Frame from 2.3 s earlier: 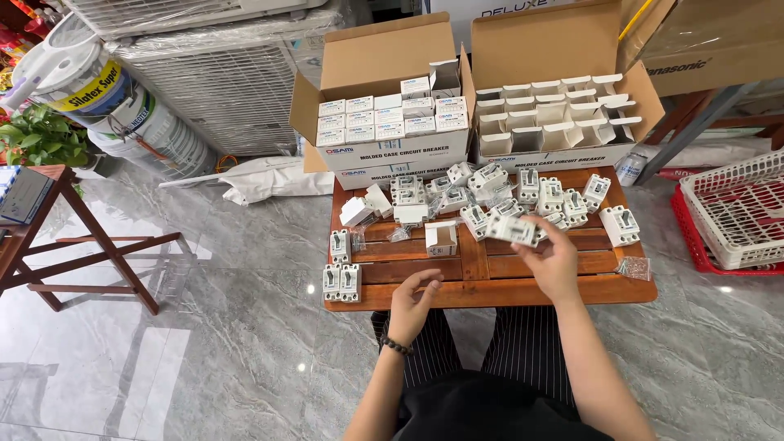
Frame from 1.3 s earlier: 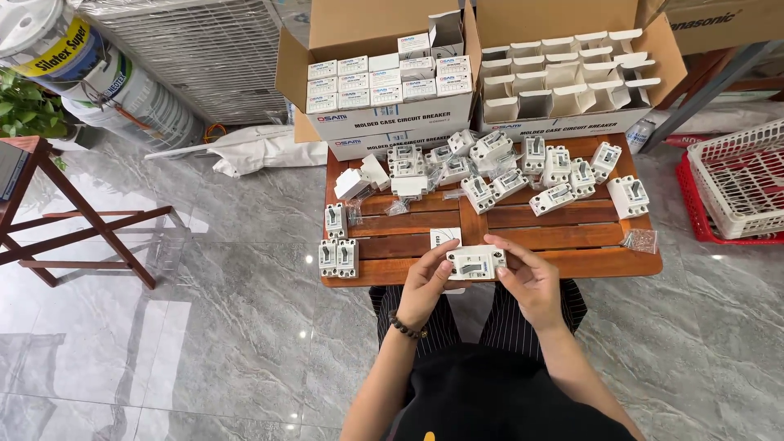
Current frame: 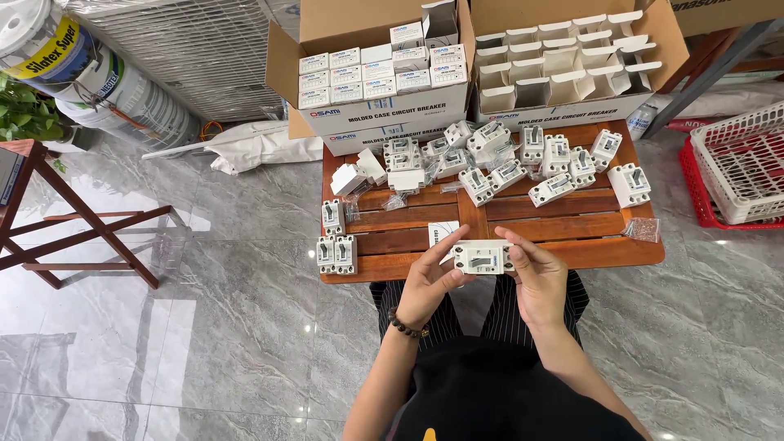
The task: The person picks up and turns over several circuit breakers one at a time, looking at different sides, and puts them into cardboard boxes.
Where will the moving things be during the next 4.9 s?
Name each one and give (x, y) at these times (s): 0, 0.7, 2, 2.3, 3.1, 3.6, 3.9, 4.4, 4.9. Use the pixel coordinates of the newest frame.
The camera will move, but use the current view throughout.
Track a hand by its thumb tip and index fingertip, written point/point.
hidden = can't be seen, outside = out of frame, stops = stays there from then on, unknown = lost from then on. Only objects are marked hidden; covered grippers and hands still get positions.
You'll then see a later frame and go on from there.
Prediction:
left hand: (464, 270)/(461, 232) (439, 257)/(442, 228) (462, 247)/(445, 246) (457, 254)/(460, 236) (442, 246)/(460, 247) (451, 253)/(455, 251) (472, 267)/(456, 238) (478, 273)/(489, 253) (468, 271)/(474, 248)
right hand: (512, 248)/(509, 232) (495, 262)/(504, 227) (486, 267)/(498, 240) (515, 252)/(510, 247) (527, 244)/(512, 278) (516, 243)/(505, 265) (512, 240)/(492, 247) (533, 235)/(493, 224) (520, 251)/(513, 218)

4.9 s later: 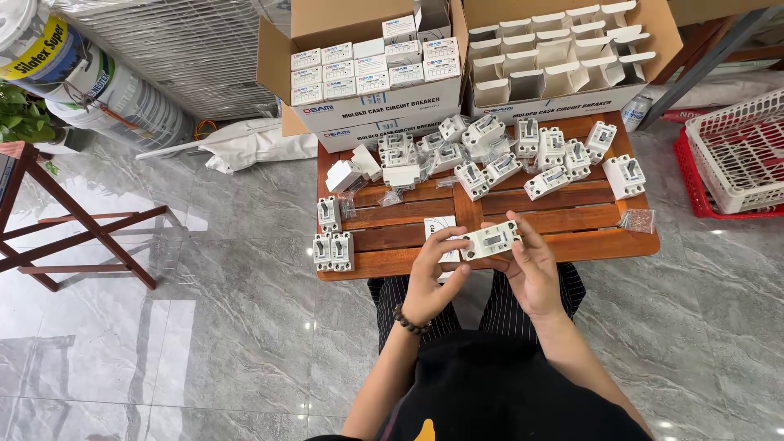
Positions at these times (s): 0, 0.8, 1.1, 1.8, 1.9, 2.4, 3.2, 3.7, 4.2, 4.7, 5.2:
white circuit breaker: (490, 240) (494, 252) (491, 261) (486, 257) (484, 257) (487, 258) (492, 259) (482, 250) (477, 253) (477, 250) (471, 246)
left hand: (465, 265)/(470, 242) (503, 280)/(470, 269) (495, 281)/(468, 280) (501, 284)/(468, 275) (499, 284)/(466, 275) (498, 286)/(466, 274) (503, 286)/(471, 274) (482, 281)/(454, 260) (457, 265)/(452, 235) stops
right hand: (516, 244)/(509, 211) (504, 282)/(501, 214) (479, 281)/(487, 228) (494, 241)/(480, 228) (488, 248)/(477, 229) (486, 265)/(483, 233) (482, 248)/(479, 230) (504, 237)/(495, 217) (498, 269)/(507, 242) (498, 260)/(503, 232) (477, 260)/(483, 220)

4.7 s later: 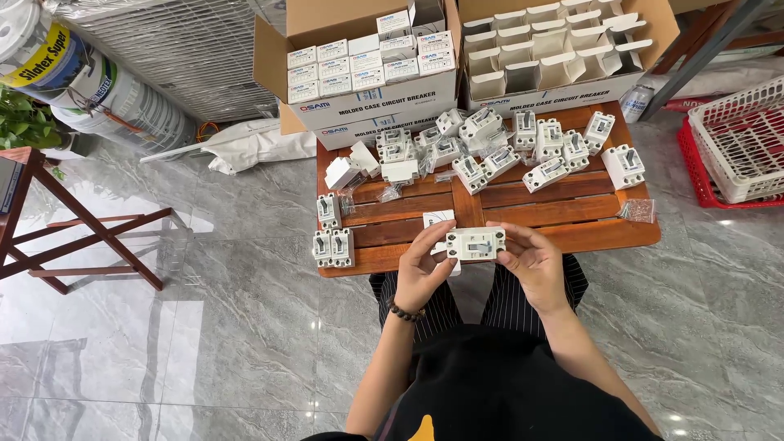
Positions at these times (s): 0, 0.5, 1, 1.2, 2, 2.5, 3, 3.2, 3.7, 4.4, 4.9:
white circuit breaker: (475, 244) (470, 240) (468, 241) (468, 241) (444, 226) (449, 239) (450, 242) (454, 229) (444, 206) (455, 210) (448, 214)
small white cardboard box: (439, 220) (439, 220) (436, 222) (440, 221) (464, 242) (466, 248) (467, 253) (468, 241) (461, 226) (459, 226) (454, 223)
left hand: (455, 258)/(448, 225) (454, 257)/(446, 230) (453, 257)/(445, 229) (453, 258)/(444, 230) (437, 242)/(421, 222) (429, 242)/(428, 220) (426, 239)/(433, 219) (426, 227)/(435, 206) (416, 206)/(424, 186) (454, 201)/(460, 180) (445, 214)/(455, 192)
right hand: (497, 253)/(501, 225) (476, 254)/(482, 213) (434, 265)/(451, 260) (434, 270)/(441, 249) (478, 228)/(473, 212) (476, 232)/(488, 209) (478, 241)/(476, 237) (488, 228)/(491, 239) (469, 221)/(467, 206) (461, 227)/(465, 206) (457, 227)/(461, 204)

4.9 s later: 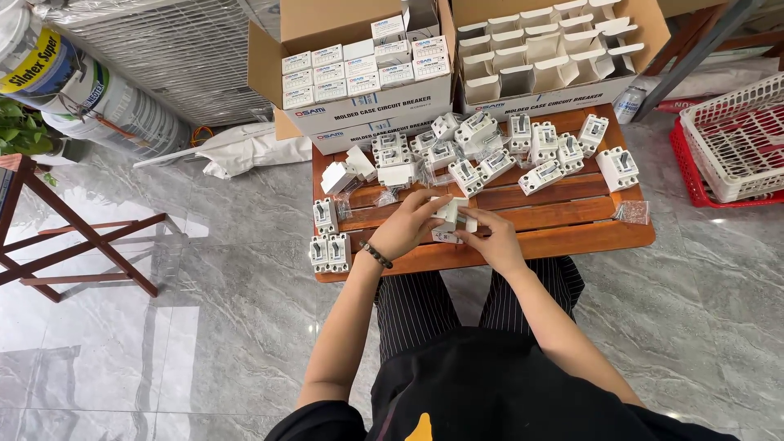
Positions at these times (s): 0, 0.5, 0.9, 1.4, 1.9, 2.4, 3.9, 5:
small clear bag of screws: (385, 196) (385, 196) (385, 196) (385, 196) (385, 196) (385, 196) (456, 240) (472, 237)
left hand: (443, 218)/(452, 196) (445, 220)/(457, 210) (445, 220)/(453, 207) (443, 225)/(447, 216) (443, 231)/(452, 217) (441, 241)/(442, 219) (445, 228)/(445, 233) (463, 244)/(462, 248)
right hand: (455, 230)/(459, 207) (456, 230)/(465, 213) (454, 231)/(460, 220) (456, 232)/(460, 225) (457, 230)/(457, 210) (465, 237)/(463, 213) (467, 245)/(472, 238) (481, 239)/(479, 234)

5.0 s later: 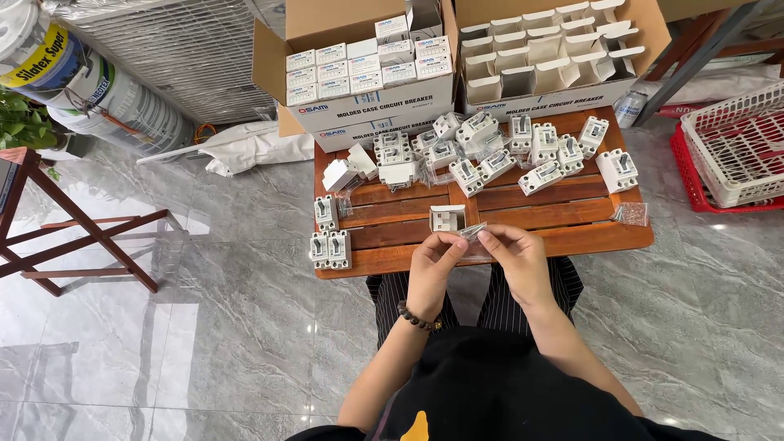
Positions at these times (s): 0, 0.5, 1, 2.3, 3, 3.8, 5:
small clear bag of screws: (472, 233) (470, 241) (472, 235) (463, 242) (447, 225) hidden hidden
left hand: (463, 240)/(461, 244) (458, 237)/(458, 234) (453, 237)/(457, 243) (461, 246)/(453, 229) (445, 228)/(441, 225) (458, 226)/(458, 219) (432, 218)/(428, 210)
right hand: (481, 235)/(479, 230) (462, 252)/(467, 233) (486, 230)/(480, 226) (465, 244)/(458, 237) (463, 232)/(462, 213) (469, 231)/(468, 215) (457, 224)/(462, 215)

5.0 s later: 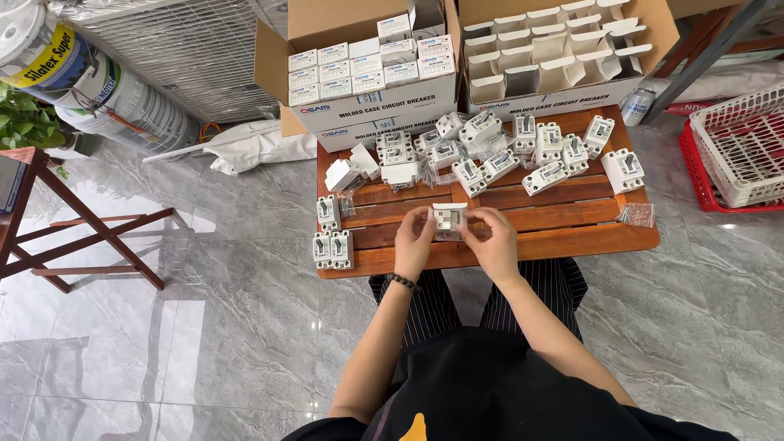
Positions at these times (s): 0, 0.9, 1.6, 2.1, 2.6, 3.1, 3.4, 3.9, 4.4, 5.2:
small white cardboard box: (450, 222) (453, 223) (452, 214) (447, 209) (454, 229) (460, 222) (457, 222) (466, 222) stops
left hand: (434, 217)/(430, 209) (440, 220)/(438, 213) (453, 190)/(437, 202) (449, 213)/(438, 203) (435, 213)/(446, 198) (459, 217)/(456, 191) (438, 202)/(458, 188) (461, 230)/(474, 220) (456, 233)/(471, 224) (463, 232)/(466, 225)
right hand: (459, 224)/(464, 215) (472, 224)/(475, 215) (459, 223)/(469, 202) (458, 224)/(469, 206) (479, 239)/(464, 208) (469, 215)/(466, 199) (467, 212)/(463, 198) (480, 209)/(467, 197) (464, 228)/(467, 202) (454, 233)/(459, 205)

